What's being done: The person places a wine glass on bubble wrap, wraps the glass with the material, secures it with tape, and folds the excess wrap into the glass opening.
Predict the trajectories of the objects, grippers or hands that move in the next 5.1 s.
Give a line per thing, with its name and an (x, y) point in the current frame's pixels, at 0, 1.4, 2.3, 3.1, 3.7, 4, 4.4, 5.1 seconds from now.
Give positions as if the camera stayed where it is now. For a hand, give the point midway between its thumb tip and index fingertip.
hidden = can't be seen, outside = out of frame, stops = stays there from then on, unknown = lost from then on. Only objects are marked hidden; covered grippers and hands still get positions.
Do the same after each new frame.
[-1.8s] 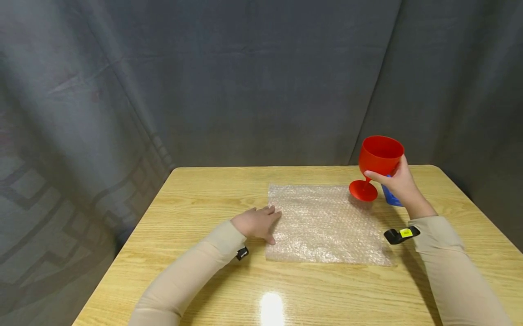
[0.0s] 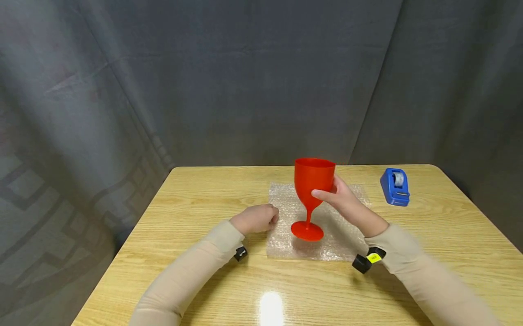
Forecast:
red plastic wine glass: (312, 194) (290, 210) (288, 211) (288, 211) (289, 211) (289, 211) (293, 211) (297, 211)
left hand: (275, 225) (275, 226) (275, 227) (277, 202) (285, 204) (285, 202) (290, 203) (297, 201)
right hand: (318, 180) (297, 200) (295, 201) (296, 201) (298, 200) (300, 200) (300, 203) (310, 199)

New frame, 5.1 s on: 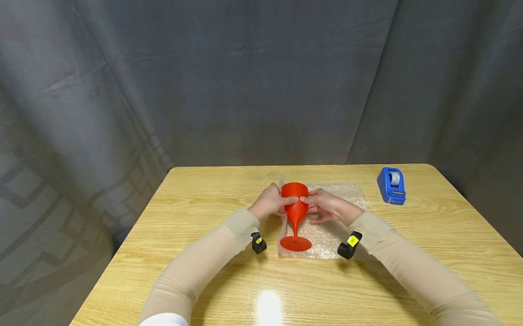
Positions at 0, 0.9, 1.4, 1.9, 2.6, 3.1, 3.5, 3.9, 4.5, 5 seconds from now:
left hand: (295, 200) (287, 197) (285, 200) (286, 202) (283, 199) (289, 197) (289, 197) (291, 197) (290, 198) (291, 201)

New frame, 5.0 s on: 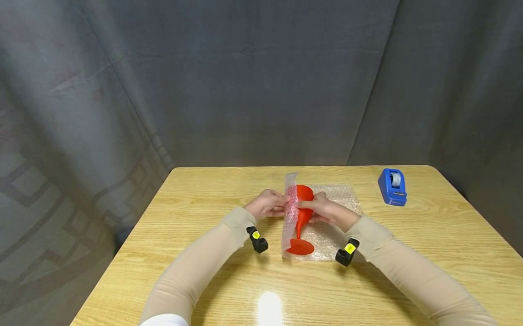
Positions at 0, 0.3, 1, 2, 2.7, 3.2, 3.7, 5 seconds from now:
red plastic wine glass: (302, 214) (301, 213) (293, 211) (296, 211) (297, 212) (295, 213) (290, 213) (296, 213)
clear bubble wrap sheet: (313, 225) (312, 225) (302, 222) (302, 221) (302, 222) (301, 221) (296, 221) (301, 219)
right hand: (308, 203) (307, 203) (295, 207) (301, 205) (303, 207) (302, 207) (299, 208) (310, 201)

